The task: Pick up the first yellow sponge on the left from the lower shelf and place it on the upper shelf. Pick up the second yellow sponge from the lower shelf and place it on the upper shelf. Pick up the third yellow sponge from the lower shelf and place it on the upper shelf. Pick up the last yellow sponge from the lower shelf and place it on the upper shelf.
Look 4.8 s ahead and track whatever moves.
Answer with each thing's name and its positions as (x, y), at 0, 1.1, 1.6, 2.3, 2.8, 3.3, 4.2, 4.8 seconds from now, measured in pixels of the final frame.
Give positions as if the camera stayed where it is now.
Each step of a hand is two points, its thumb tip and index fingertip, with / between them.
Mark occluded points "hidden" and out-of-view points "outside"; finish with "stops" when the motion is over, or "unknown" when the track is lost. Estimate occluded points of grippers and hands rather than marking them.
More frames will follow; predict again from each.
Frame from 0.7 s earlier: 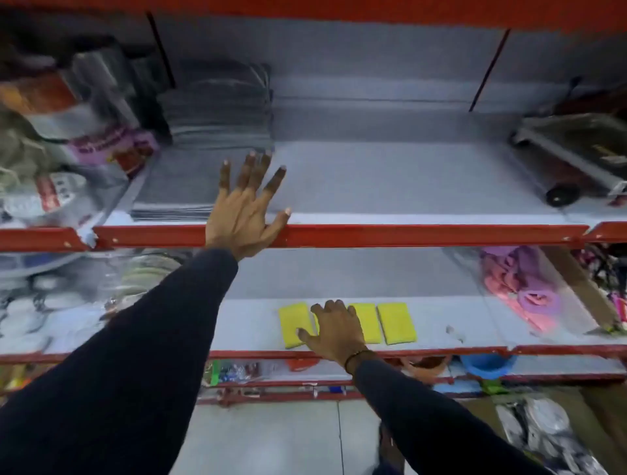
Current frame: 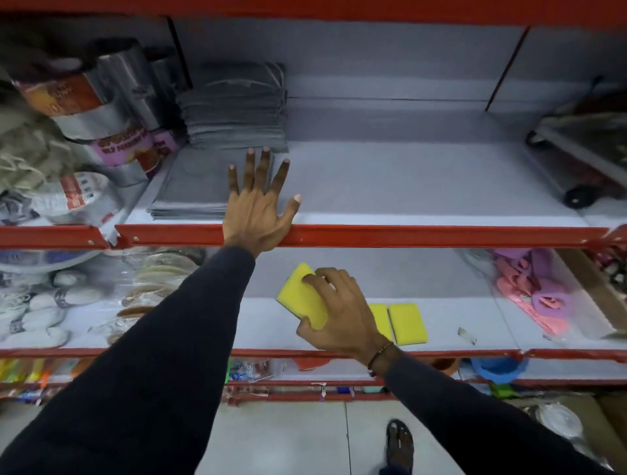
yellow sponge: (304, 296) (355, 203) stops
yellow sponge: hidden (319, 323) (358, 273) (402, 204) stops
yellow sponge: (379, 321) (379, 321) (379, 321) (379, 321) (334, 318) (385, 228) (446, 204) (446, 204)
yellow sponge: (408, 323) (408, 323) (408, 323) (408, 323) (408, 323) (408, 323) (407, 317) (470, 281)
right hand: (304, 317)/(310, 277) (316, 343)/(325, 321) (353, 288)/(372, 263) (394, 274)/(401, 277) (332, 336)/(339, 320) (393, 249)/(397, 224) (395, 335)/(407, 317) (467, 304)/(469, 276)

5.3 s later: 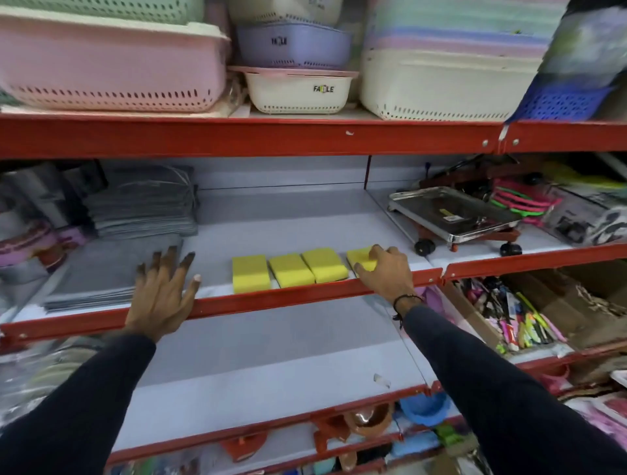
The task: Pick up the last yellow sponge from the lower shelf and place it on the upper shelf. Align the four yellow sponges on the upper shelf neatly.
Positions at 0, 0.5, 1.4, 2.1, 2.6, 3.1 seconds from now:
yellow sponge: (251, 273) (251, 273) (238, 275) stops
yellow sponge: (291, 270) (287, 268) (270, 273) stops
yellow sponge: (325, 264) (325, 264) (325, 264) (306, 269) stops
yellow sponge: (362, 261) (363, 265) (363, 265) (363, 265) (361, 265) (335, 270)
left hand: (196, 281)/(189, 260) (242, 302)/(248, 280) (253, 308)/(262, 275) (254, 314)/(261, 281) (250, 319)/(257, 286) (251, 319)/(259, 281)
right hand: (356, 267)/(372, 262) (292, 284)/(294, 288) (291, 279)/(284, 264) (288, 292)/(294, 269) (319, 282)/(337, 258) (285, 295)/(303, 267)

